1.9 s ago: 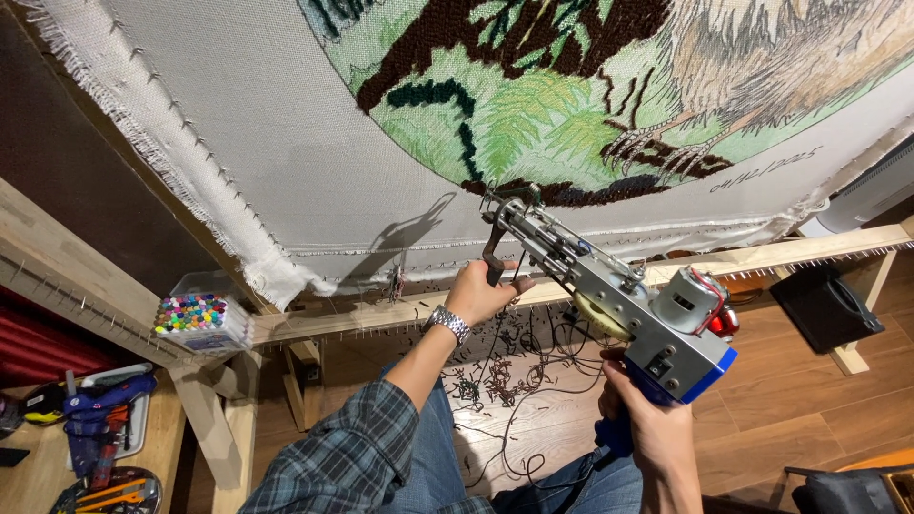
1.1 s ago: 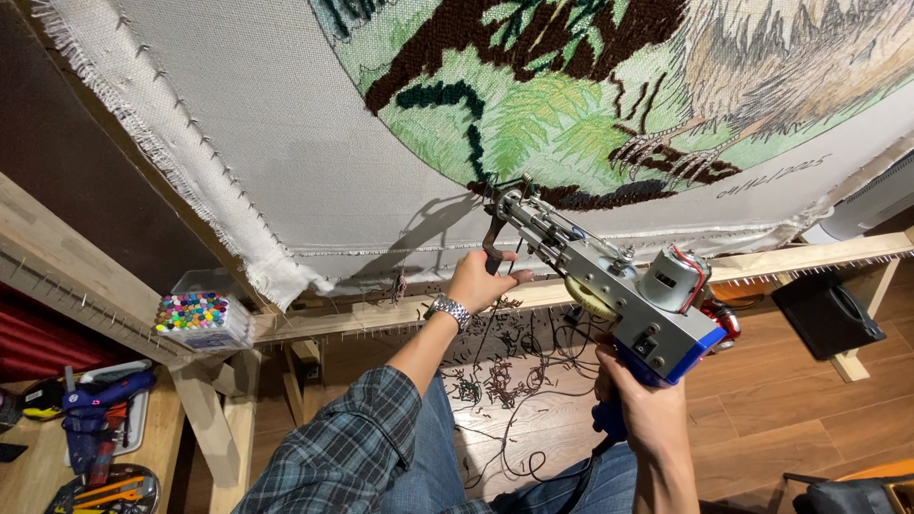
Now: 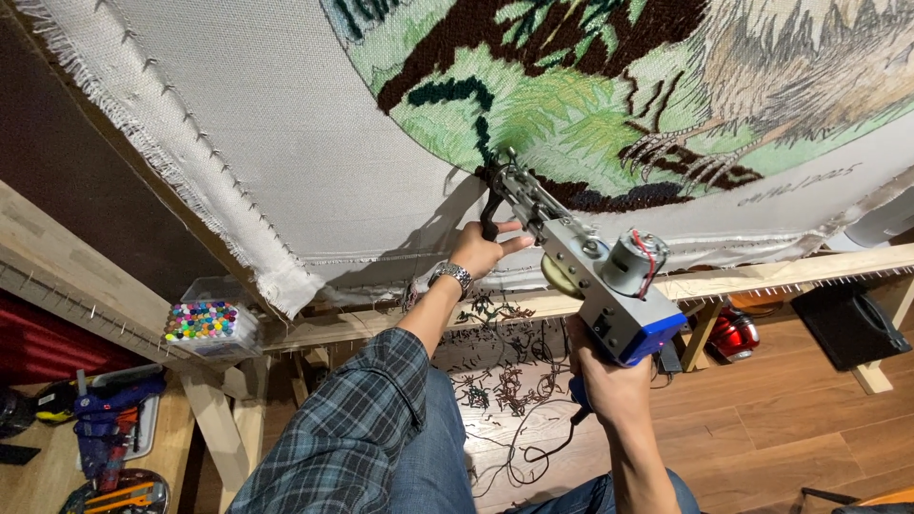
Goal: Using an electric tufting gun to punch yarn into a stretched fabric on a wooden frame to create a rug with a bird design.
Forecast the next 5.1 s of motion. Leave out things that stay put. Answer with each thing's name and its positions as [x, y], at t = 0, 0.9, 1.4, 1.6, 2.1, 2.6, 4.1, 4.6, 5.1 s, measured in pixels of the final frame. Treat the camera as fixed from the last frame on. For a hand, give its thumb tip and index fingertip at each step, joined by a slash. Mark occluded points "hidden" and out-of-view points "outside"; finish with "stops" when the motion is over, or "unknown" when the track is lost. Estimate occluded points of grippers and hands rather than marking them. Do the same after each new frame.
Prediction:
silver and blue electric tufting gun: [588, 268] [655, 317] [665, 324] [655, 319] [633, 304] [614, 283] [662, 327] [671, 335] [635, 308]
left hand: [532, 241]/[520, 229] [560, 257]/[534, 281] [557, 282]/[548, 298] [560, 267]/[557, 274] [546, 272]/[538, 288] [546, 257]/[537, 253] [564, 264]/[556, 258] [550, 296]/[563, 301] [559, 277]/[536, 264]
right hand: [584, 345]/[593, 356] [638, 383]/[656, 395] [647, 393]/[656, 386] [638, 390]/[642, 380] [621, 369]/[621, 364] [601, 346]/[608, 359] [644, 402]/[652, 396] [653, 410]/[651, 392] [624, 382]/[630, 369]

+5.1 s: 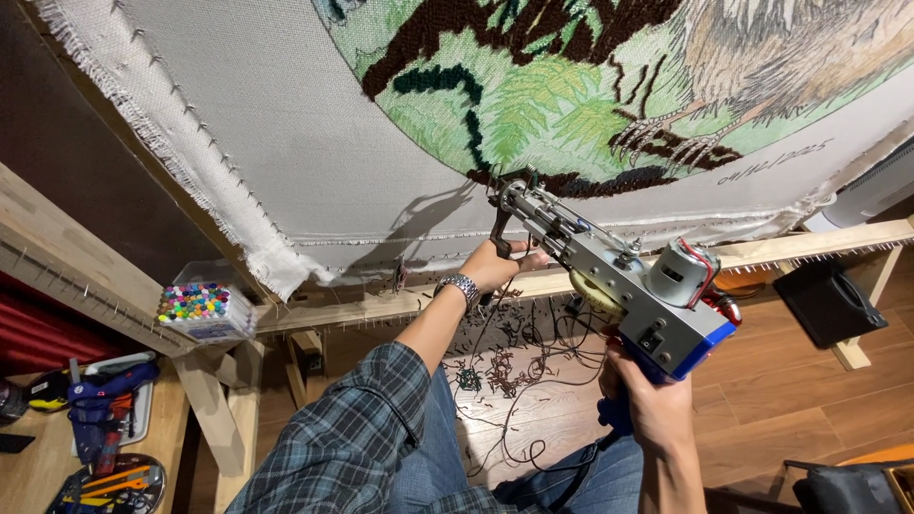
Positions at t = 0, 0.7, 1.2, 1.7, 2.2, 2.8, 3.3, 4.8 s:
silver and blue electric tufting gun: [623, 283] [595, 258] [585, 257] [606, 276] [631, 296] [608, 280] [583, 259] [611, 290]
left hand: [549, 254]/[527, 245] [536, 237]/[520, 227] [526, 225]/[509, 218] [527, 240]/[522, 247] [541, 256]/[537, 258] [540, 253]/[527, 256] [526, 232]/[511, 224] [542, 275]/[532, 269]
right hand: [613, 353]/[618, 341] [585, 318]/[589, 339] [578, 329]/[586, 315] [603, 353]/[611, 345] [618, 367]/[621, 346] [602, 354]/[607, 342] [571, 320]/[571, 313] [608, 363]/[612, 343]

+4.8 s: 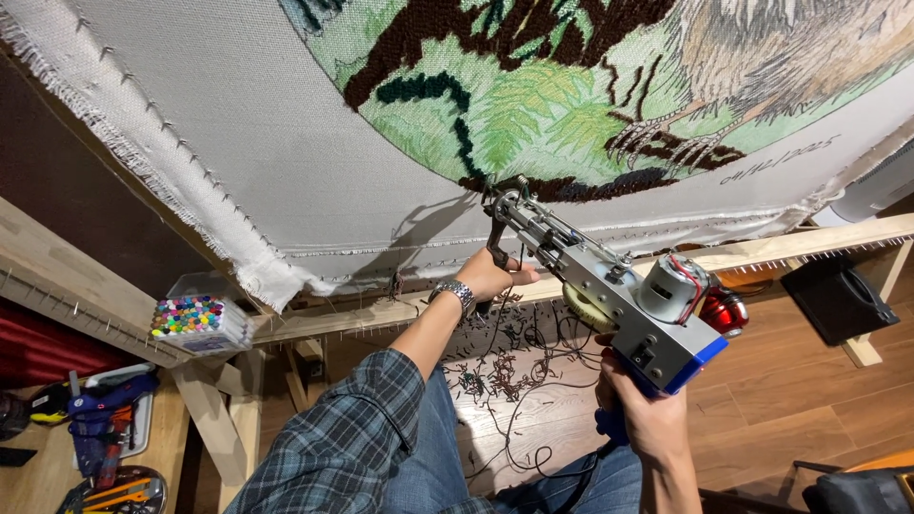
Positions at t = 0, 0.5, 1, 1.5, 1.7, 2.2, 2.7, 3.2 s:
silver and blue electric tufting gun: [611, 290] [592, 269] [587, 263] [620, 298] [630, 306] [655, 326] [675, 342] [648, 354]
left hand: [541, 276]/[532, 270] [533, 250]/[525, 248] [529, 241]/[520, 228] [540, 254]/[507, 275] [542, 257]/[536, 279] [561, 267]/[539, 282] [464, 176]/[466, 186] [515, 314]/[520, 265]
right hand: [608, 365]/[612, 345] [587, 334]/[593, 337] [578, 330]/[576, 331] [614, 370]/[616, 347] [622, 385]/[627, 370] [635, 394]/[635, 382] [658, 411]/[660, 396] [638, 421]/[640, 401]

